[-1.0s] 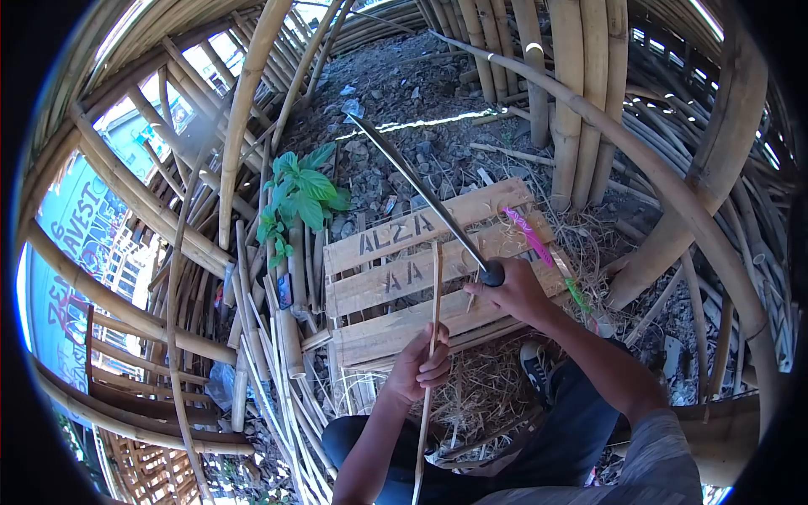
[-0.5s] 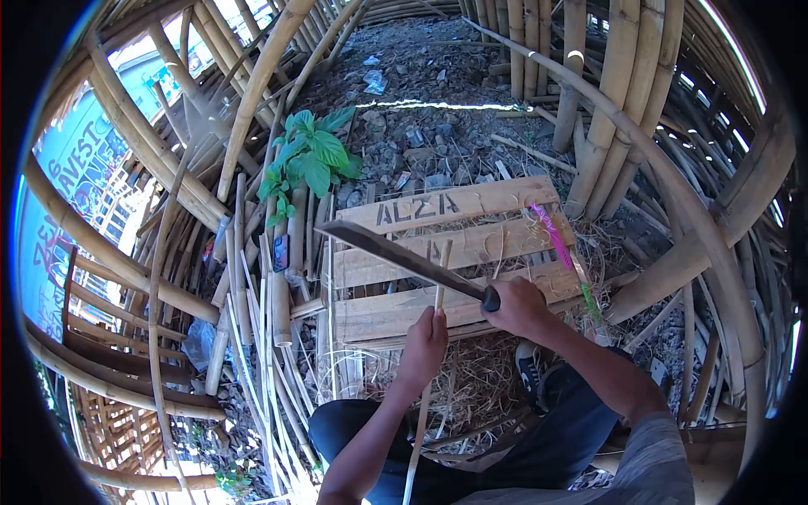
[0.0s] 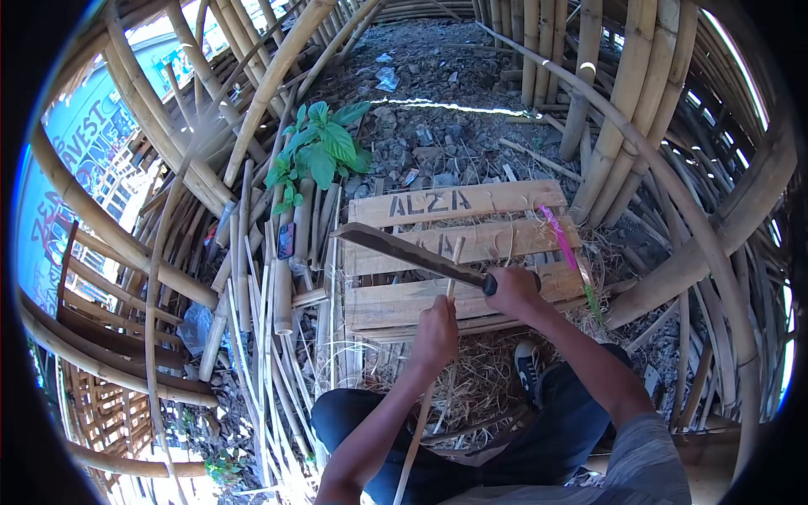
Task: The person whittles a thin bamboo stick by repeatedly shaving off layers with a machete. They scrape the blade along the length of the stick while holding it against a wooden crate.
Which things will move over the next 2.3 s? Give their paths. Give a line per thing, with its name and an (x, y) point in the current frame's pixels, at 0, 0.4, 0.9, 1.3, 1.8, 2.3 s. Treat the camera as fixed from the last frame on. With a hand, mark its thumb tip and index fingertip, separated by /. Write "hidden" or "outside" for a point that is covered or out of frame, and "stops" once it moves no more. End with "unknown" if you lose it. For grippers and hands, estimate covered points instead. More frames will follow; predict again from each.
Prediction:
machete with black handle: (429, 260) (451, 247) (480, 219) (430, 287) (443, 260) (559, 168)
left hand: (452, 299)/(448, 310) (456, 311)/(450, 322) (456, 315)/(460, 332) (452, 318)/(453, 329) (449, 309)/(450, 326) (434, 318)/(435, 336)
right hand: (489, 292)/(492, 284) (501, 277)/(505, 270) (526, 277)/(534, 272) (487, 308)/(494, 300) (496, 291)/(501, 283) (565, 230)/(572, 236)

